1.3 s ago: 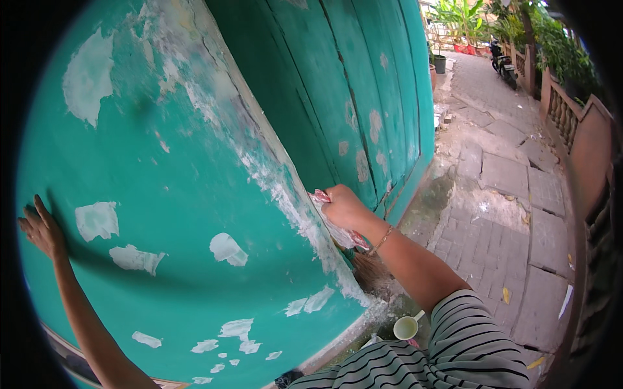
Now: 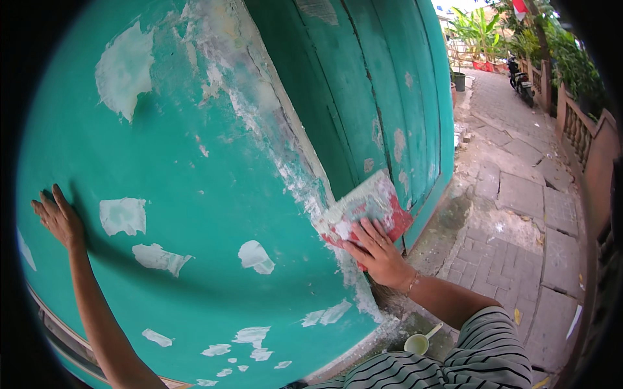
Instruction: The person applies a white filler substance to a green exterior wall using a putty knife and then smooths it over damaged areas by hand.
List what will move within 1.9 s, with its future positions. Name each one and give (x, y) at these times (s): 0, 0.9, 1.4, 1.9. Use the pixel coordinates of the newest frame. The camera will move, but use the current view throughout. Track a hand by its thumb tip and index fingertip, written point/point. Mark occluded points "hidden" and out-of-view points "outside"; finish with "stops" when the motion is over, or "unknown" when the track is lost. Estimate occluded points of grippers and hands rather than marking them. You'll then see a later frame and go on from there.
red plastic putty scraper coated in white filler: (367, 209) (339, 210) (330, 151) (369, 219)
right hand: (365, 257)/(348, 243) (349, 236)/(340, 211) (349, 166)/(335, 147) (386, 227)/(373, 213)

